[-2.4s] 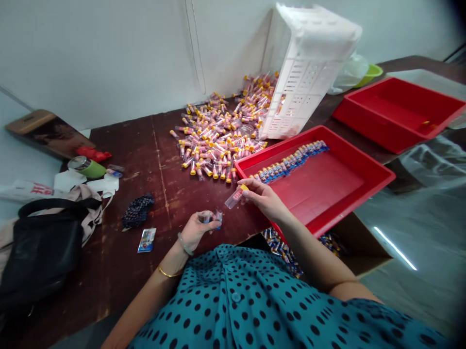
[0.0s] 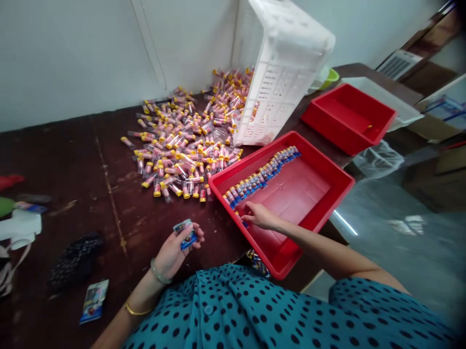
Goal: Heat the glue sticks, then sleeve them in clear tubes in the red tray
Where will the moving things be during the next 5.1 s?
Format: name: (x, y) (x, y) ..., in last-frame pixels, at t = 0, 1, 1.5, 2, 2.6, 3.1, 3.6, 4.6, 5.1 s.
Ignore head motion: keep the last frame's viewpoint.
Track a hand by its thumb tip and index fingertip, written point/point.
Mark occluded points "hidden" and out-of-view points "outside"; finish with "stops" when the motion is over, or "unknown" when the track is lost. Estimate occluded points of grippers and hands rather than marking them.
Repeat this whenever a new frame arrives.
stack of blue printed sleeves: (185, 234) (165, 239) (164, 237) (164, 239) (152, 243) (157, 235) (167, 239) (183, 235) (207, 236)
yellow-capped glue stick: (242, 218) (247, 229) stops
yellow-capped glue stick: hidden hidden hidden hidden hidden (172, 219) (201, 209) (205, 220) (221, 229)
left hand: (195, 226)/(197, 227) (177, 230)/(179, 227) (174, 231)/(176, 226) (179, 231)/(179, 226) (163, 233)/(165, 233) (173, 231)/(174, 227) (184, 239)/(179, 239) (200, 242)/(191, 238) (219, 234)/(222, 233)
right hand: (240, 217)/(242, 215) (237, 210)/(235, 213) (258, 191)/(258, 194) (239, 187)/(240, 190) (188, 184)/(186, 180) (176, 224)/(176, 223) (207, 201)/(204, 196) (215, 208)/(215, 202) (225, 229)/(224, 224)

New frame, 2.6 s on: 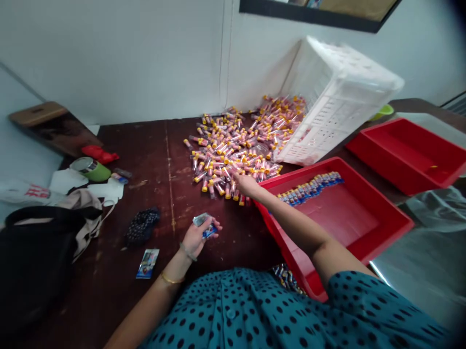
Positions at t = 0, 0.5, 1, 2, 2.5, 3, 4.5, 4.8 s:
stack of blue printed sleeves: (205, 225) (213, 219) (222, 224) (236, 224) (255, 231) (262, 230) (257, 222) (226, 220)
yellow-capped glue stick: hidden (226, 209) (257, 205) (268, 214) (271, 228) (276, 231) (293, 239) (293, 239)
left hand: (215, 219)/(214, 221) (227, 219)/(225, 217) (237, 227)/(230, 227) (251, 233)/(240, 229) (268, 231)/(266, 233) (275, 233)/(273, 232) (259, 217)/(261, 219) (235, 215)/(236, 213)
right hand: (235, 185)/(232, 181) (229, 213)/(228, 213) (264, 199)/(258, 195) (275, 205)/(272, 201) (274, 228)/(272, 224) (277, 233)/(275, 229) (267, 216)/(266, 214) (233, 188)/(231, 190)

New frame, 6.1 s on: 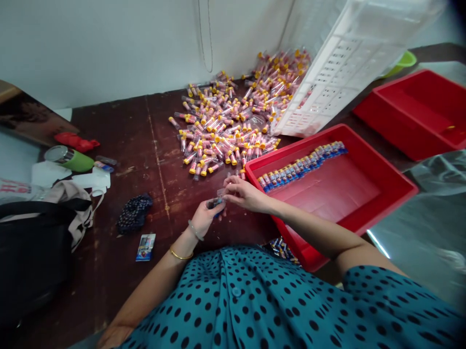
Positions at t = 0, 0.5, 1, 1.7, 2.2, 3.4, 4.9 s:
stack of blue printed sleeves: (214, 204) (213, 203) (218, 202) (225, 203) (240, 206) (250, 205) (219, 211)
yellow-capped glue stick: (226, 190) (236, 183) (249, 181) (259, 183) (254, 204) (265, 202) (288, 207)
left hand: (228, 203)/(227, 206) (227, 202)/(225, 204) (234, 205)/(228, 207) (243, 213)/(235, 211) (253, 205)/(252, 207) (263, 202)/(261, 204) (230, 209)/(229, 209)
right hand: (224, 198)/(225, 199) (239, 190)/(234, 189) (255, 177)/(252, 174) (269, 174)/(264, 171) (258, 204)/(257, 200) (261, 216)/(268, 182) (263, 192)/(259, 186)

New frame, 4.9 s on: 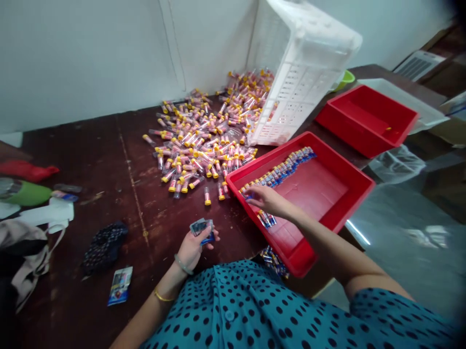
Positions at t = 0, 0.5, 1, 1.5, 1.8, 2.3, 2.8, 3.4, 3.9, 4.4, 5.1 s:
stack of blue printed sleeves: (202, 231) (186, 227) (201, 225) (199, 228) (201, 231) (199, 235) (210, 230) (225, 227) (224, 226) (207, 229) (195, 220)
yellow-capped glue stick: (207, 196) (201, 214) (217, 212) (221, 200) (226, 200) (227, 199) (228, 218) (235, 226) (282, 207) hidden hidden
yellow-capped glue stick: hidden hidden hidden hidden hidden hidden hidden hidden hidden (209, 186) (211, 209)
left hand: (213, 227)/(214, 227) (199, 221)/(197, 223) (213, 222)/(210, 219) (216, 229)/(209, 234) (218, 235)/(213, 236) (216, 242)/(210, 243) (225, 234)/(225, 229) (239, 228)/(239, 222) (234, 222)/(234, 217) (218, 222)/(218, 226) (209, 218)/(206, 215)
right hand: (245, 204)/(241, 199) (201, 214)/(200, 215) (214, 217)/(217, 218) (227, 197)/(223, 192) (229, 195)/(224, 196) (234, 195)/(230, 190) (230, 216)/(230, 212) (238, 229)/(237, 222) (277, 200)/(276, 196) (209, 188)/(206, 189) (208, 217)/(210, 218)

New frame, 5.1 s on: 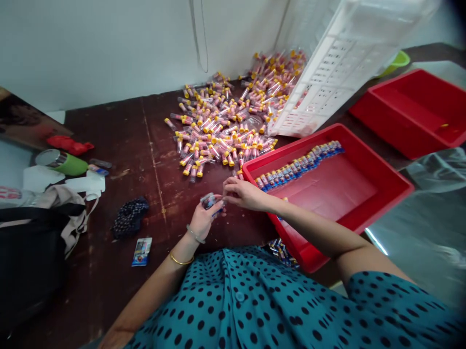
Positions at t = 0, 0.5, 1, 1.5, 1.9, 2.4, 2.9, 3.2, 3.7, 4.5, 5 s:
stack of blue printed sleeves: (210, 203) (214, 208) (220, 209) (223, 209) (223, 210) (232, 211) (241, 211) (243, 211) (229, 215) (182, 211) (206, 207)
yellow-capped glue stick: (226, 194) (242, 188) (242, 197) (248, 191) (250, 192) (250, 203) (253, 212) (254, 214) (293, 201) hidden hidden
yellow-capped glue stick: hidden hidden hidden hidden hidden hidden hidden hidden hidden (199, 171) (230, 189)
left hand: (224, 202)/(220, 199) (230, 211)/(224, 212) (238, 214)/(232, 216) (240, 214)/(235, 215) (240, 214)/(235, 213) (247, 213)/(246, 210) (256, 212)/(252, 207) (259, 212)/(255, 207) (240, 213)/(240, 213) (196, 205)/(195, 206) (219, 207)/(215, 212)
right hand: (223, 201)/(225, 202) (246, 177)/(243, 176) (250, 185)/(247, 183) (256, 182)/(252, 180) (259, 183)/(255, 180) (257, 198)/(255, 197) (257, 217)/(257, 209) (259, 217)/(259, 213) (293, 194)/(293, 190) (203, 180)/(197, 177) (231, 187)/(229, 186)

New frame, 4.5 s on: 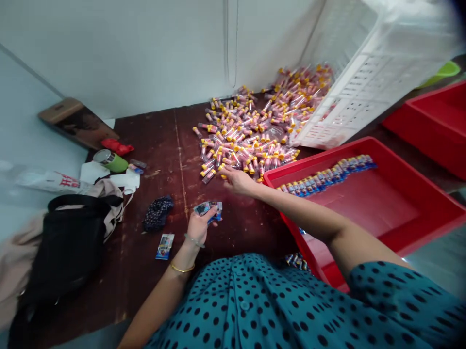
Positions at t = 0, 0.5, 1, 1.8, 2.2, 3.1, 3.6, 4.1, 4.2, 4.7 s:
stack of blue printed sleeves: (206, 210) (228, 209) (233, 215) (243, 216) (253, 219) (204, 247) (203, 223) (202, 223) (206, 223) (211, 223)
yellow-capped glue stick: (224, 174) (255, 194) (260, 199) (265, 209) (268, 221) (329, 211) (325, 216) stops
yellow-capped glue stick: hidden (221, 232) (221, 232) (221, 232) (221, 232) (204, 237) (199, 205) (221, 212) (222, 213) (237, 196)
left hand: (220, 206)/(217, 207) (242, 211)/(236, 214) (249, 223)/(240, 223) (257, 221)/(256, 218) (267, 221)/(267, 217) (219, 251)/(211, 257) (212, 217)/(214, 216) (216, 218)/(214, 218) (220, 220)/(217, 219) (225, 225)/(220, 228)
right hand: (226, 183)/(220, 180) (255, 192)/(252, 191) (261, 194)/(259, 191) (265, 206)/(266, 203) (268, 224)/(267, 215) (323, 201)/(324, 197) (206, 176)/(203, 176) (217, 217)/(219, 215) (216, 218)/(219, 218) (243, 194)/(240, 191)

